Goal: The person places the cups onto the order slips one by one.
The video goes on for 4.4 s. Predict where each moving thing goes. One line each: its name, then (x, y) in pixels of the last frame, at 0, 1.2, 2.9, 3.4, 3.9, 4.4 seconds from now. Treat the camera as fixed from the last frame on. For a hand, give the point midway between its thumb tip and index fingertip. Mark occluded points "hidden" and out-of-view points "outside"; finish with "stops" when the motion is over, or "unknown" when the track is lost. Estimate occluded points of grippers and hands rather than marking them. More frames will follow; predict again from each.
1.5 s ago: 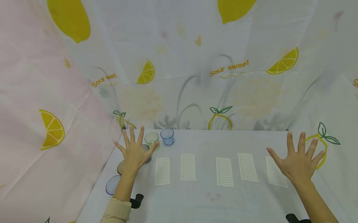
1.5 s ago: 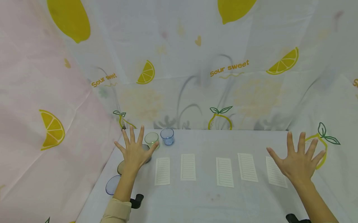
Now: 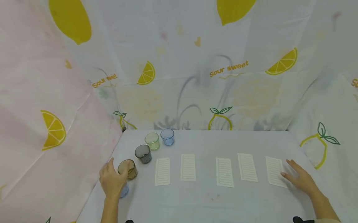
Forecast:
wide blue glass cup: (122, 190) (117, 187) (117, 181) (128, 168) (144, 161) (160, 158)
left hand: (117, 162) (113, 187) (115, 182) (125, 171) (141, 164) (156, 161)

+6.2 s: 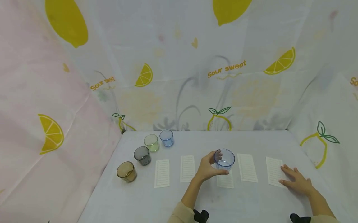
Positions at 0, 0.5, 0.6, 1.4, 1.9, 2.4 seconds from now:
wide blue glass cup: (224, 160) (241, 162) (244, 162) (263, 162) (268, 164) (273, 168)
left hand: (222, 162) (240, 164) (243, 165) (260, 165) (265, 167) (269, 171)

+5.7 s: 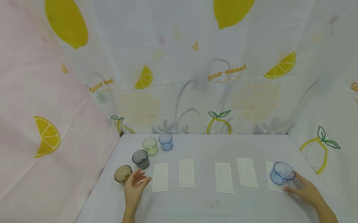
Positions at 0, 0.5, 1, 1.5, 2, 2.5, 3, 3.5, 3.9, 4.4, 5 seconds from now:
amber glass cup: (124, 175) (124, 175) (124, 175) (124, 175) (124, 175) (124, 175) (125, 176) (125, 176) (126, 176) (124, 175) (127, 168)
left hand: (142, 174) (115, 177) (114, 177) (118, 175) (118, 177) (121, 178) (121, 179) (121, 180) (121, 180) (122, 179) (125, 171)
right hand: (289, 179) (287, 169) (262, 166) (252, 172) (251, 176) (251, 180) (249, 180) stops

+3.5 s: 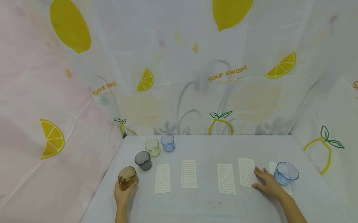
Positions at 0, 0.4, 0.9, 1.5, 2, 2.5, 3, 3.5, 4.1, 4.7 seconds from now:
amber glass cup: (128, 177) (128, 177) (127, 176) (129, 169) (139, 167) (152, 165) (165, 163) (178, 161) (190, 160) (203, 161)
left hand: (124, 181) (124, 181) (125, 180) (127, 172) (136, 170) (150, 168) (163, 166) (175, 164) (187, 164) (200, 164)

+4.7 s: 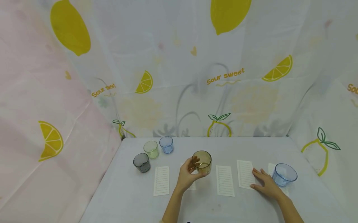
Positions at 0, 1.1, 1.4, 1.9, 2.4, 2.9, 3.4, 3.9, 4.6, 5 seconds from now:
amber glass cup: (202, 162) (224, 160) (231, 161) (242, 164) (249, 165) (254, 169) (252, 171) stops
left hand: (199, 165) (221, 164) (228, 165) (239, 167) (246, 168) (251, 172) (250, 175) (248, 175) (247, 176) (245, 175)

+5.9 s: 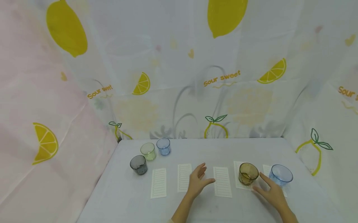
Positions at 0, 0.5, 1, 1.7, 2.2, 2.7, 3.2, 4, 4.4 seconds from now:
left hand: (207, 172) (157, 179) (136, 181) (129, 175) (130, 176) (133, 178) (135, 179) (135, 177) (132, 172)
right hand: (254, 181) (255, 177) (241, 175) (227, 178) (221, 180) (222, 180) (220, 180) (222, 182) (222, 183)

